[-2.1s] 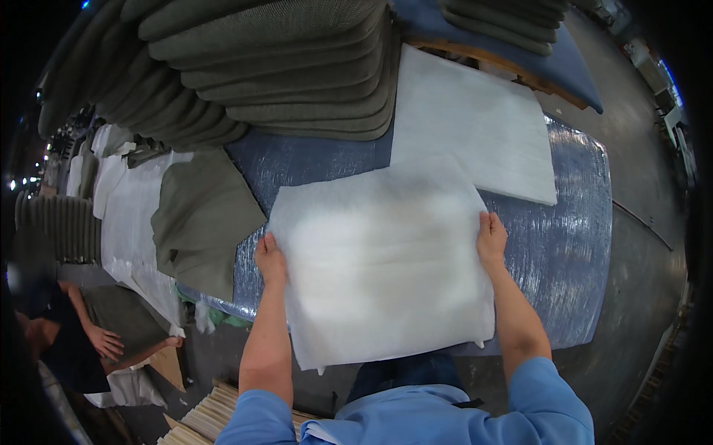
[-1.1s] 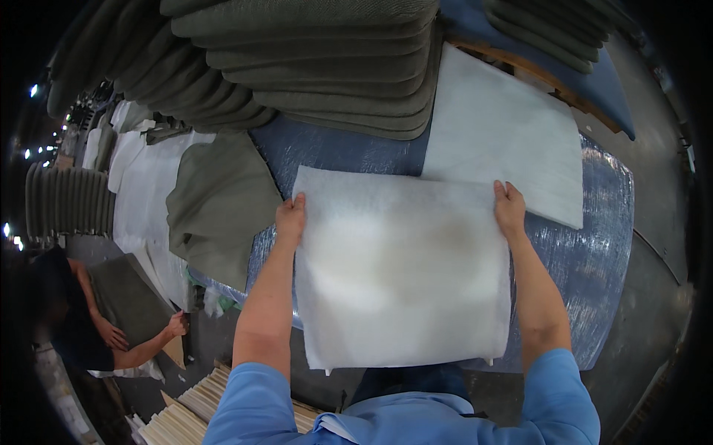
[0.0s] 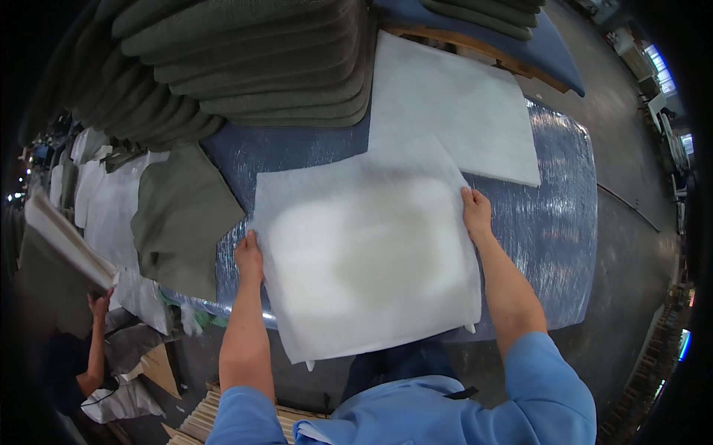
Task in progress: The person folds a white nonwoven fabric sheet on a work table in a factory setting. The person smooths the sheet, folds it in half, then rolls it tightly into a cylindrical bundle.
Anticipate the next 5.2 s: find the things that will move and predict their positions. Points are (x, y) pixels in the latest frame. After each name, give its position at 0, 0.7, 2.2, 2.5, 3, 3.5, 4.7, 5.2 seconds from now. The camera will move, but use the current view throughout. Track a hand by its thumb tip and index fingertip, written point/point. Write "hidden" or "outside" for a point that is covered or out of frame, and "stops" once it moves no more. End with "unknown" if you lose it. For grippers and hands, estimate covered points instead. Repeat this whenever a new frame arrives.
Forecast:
white batting sheet with foam pad: (365, 254) (369, 253) (365, 268) stops
left hand: (254, 227)/(256, 232) (262, 254)/(267, 259) (294, 322)/(302, 321) (251, 338)/(251, 334) (289, 322)/(299, 321) (266, 311)/(265, 310) (272, 266)/(274, 272) (261, 257)/(271, 273)
right hand: (464, 185)/(459, 196) (466, 205)/(462, 213) (465, 284)/(467, 289) (501, 298)/(498, 294) (457, 289)/(452, 298) (463, 288)/(480, 272) (431, 230)/(448, 231) (439, 223)/(445, 234)

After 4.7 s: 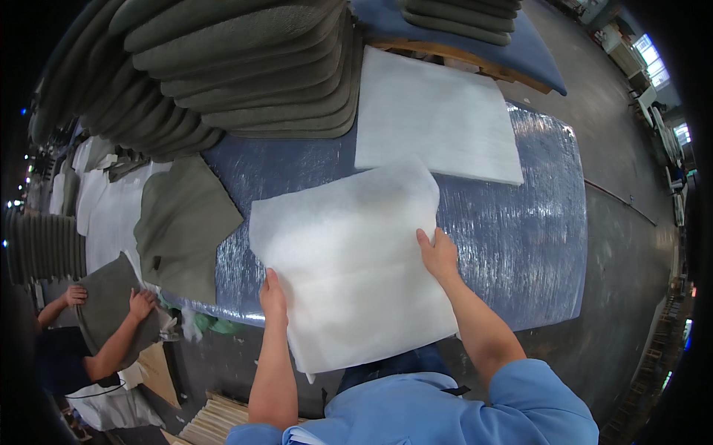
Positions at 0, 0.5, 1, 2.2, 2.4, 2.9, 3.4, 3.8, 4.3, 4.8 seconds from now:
left hand: (268, 267)/(270, 275) (258, 260)/(267, 276) (264, 241)/(270, 253) (265, 299)/(276, 306) (291, 315)/(305, 323) (284, 333)/(301, 336) (288, 343)/(311, 345) (286, 334)/(303, 339) (263, 292)/(265, 286) (273, 236)/(274, 254)
right hand: (418, 230)/(435, 232) (425, 223)/(434, 235) (418, 196)/(429, 205) (449, 224)/(448, 236) (449, 255)/(446, 266) (458, 282)/(455, 293) (463, 288)/(458, 300) (460, 271)/(459, 288) (446, 213)/(448, 209) (414, 184)/(420, 204)

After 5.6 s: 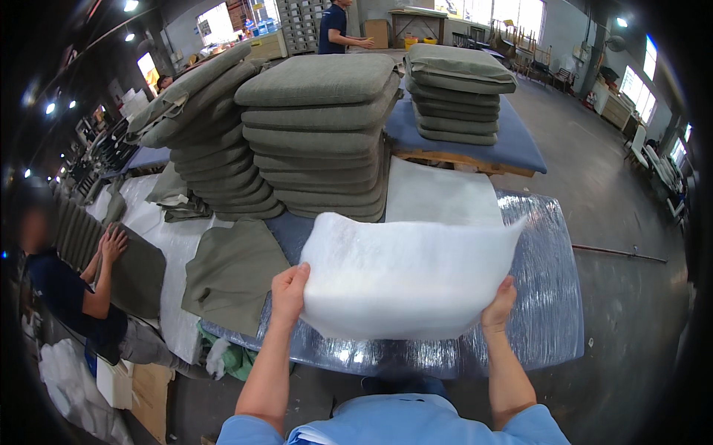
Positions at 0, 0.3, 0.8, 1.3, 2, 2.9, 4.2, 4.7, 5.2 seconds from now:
white batting sheet with foam pad: (403, 278) (405, 289) (389, 301) (355, 403) (365, 360) (374, 327) (386, 321) (384, 322) (377, 326)
left hand: (306, 266)/(315, 278) (315, 264)/(322, 275) (332, 354)/(344, 348) unknown
right hand: (510, 274)/(482, 277) (504, 288)/(483, 283) (493, 325)/(474, 312) (402, 323)/(405, 319) (423, 292)/(431, 294) (343, 347)/(331, 330) (360, 320)/(371, 325) (375, 344)/(385, 340) (391, 375)/(388, 372)

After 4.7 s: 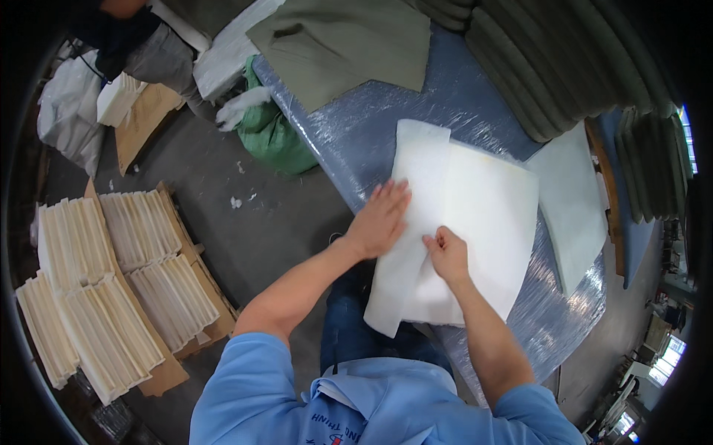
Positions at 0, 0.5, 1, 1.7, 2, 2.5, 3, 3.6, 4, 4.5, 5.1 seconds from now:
white batting sheet with foam pad: (457, 231) (450, 231) (458, 231) (484, 234) (504, 223) (481, 192) (488, 205) (452, 189) (451, 183) (461, 193) (487, 210)
left hand: (403, 224)/(407, 190) (416, 248)/(415, 213) (418, 247)/(420, 220) (462, 235)/(450, 214) (538, 238)/(520, 153) (520, 184)/(531, 99) (534, 178)/(554, 125) (473, 154)/(488, 121) (490, 157)/(507, 129) (504, 157)/(516, 130) (521, 172)/(534, 145)
right hand: (425, 240)/(438, 248) (411, 291)/(413, 286) (417, 227)/(425, 202) (471, 236)/(490, 203) (520, 231)/(539, 204) (531, 158)/(498, 161) (527, 131)/(504, 142) (490, 121)/(467, 136) (478, 204)/(471, 202) (476, 191)/(465, 202) (491, 201)/(472, 212)

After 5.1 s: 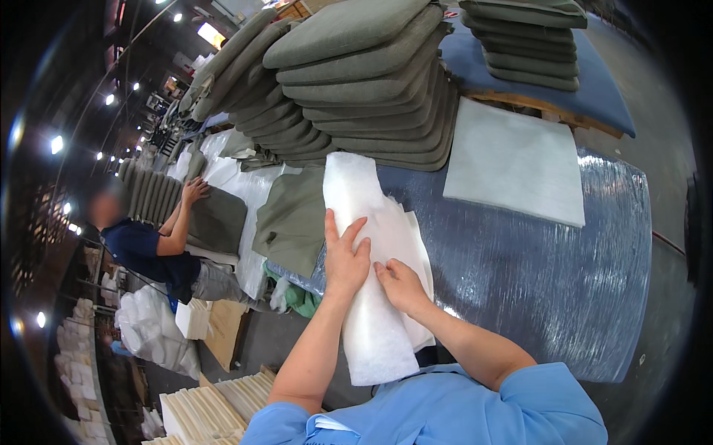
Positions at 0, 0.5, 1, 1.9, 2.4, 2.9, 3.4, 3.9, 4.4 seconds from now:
left hand: (366, 241)/(364, 221) (362, 249)/(358, 227) (360, 252)/(341, 221) (362, 289)/(336, 253) (368, 311)/(339, 271) (364, 305)/(335, 266) (363, 304)/(334, 265) (377, 303)/(344, 262) (389, 334)/(399, 328)
right hand: (379, 263)/(385, 274) (423, 277)/(426, 277) (382, 278)/(391, 289) (385, 295)/(391, 303) (376, 298)/(388, 307) (397, 300)/(403, 299) (438, 314)/(442, 318) (389, 335)/(397, 332) (432, 306)/(435, 305)

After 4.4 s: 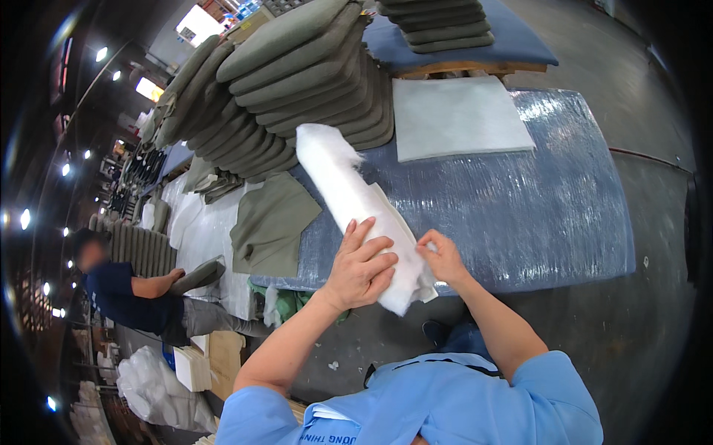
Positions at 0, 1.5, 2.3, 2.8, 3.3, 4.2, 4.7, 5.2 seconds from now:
white batting sheet with foam pad: (363, 218) (391, 205) (382, 207) (372, 211) (357, 210) (380, 211) (400, 240) (388, 244)
left hand: (388, 271)/(394, 262) (431, 260)/(427, 237) (420, 267)/(412, 246) (408, 265)/(401, 255) (401, 281)/(401, 260) (374, 206)/(373, 205) (365, 243)/(352, 223) (374, 250)/(357, 227)
right hand: (420, 248)/(422, 248) (439, 275)/(445, 272) (419, 256)/(420, 257) (429, 239)/(428, 242) (367, 222)/(374, 230) (372, 194)/(373, 196) (389, 200)/(400, 216) (359, 226)/(367, 231)

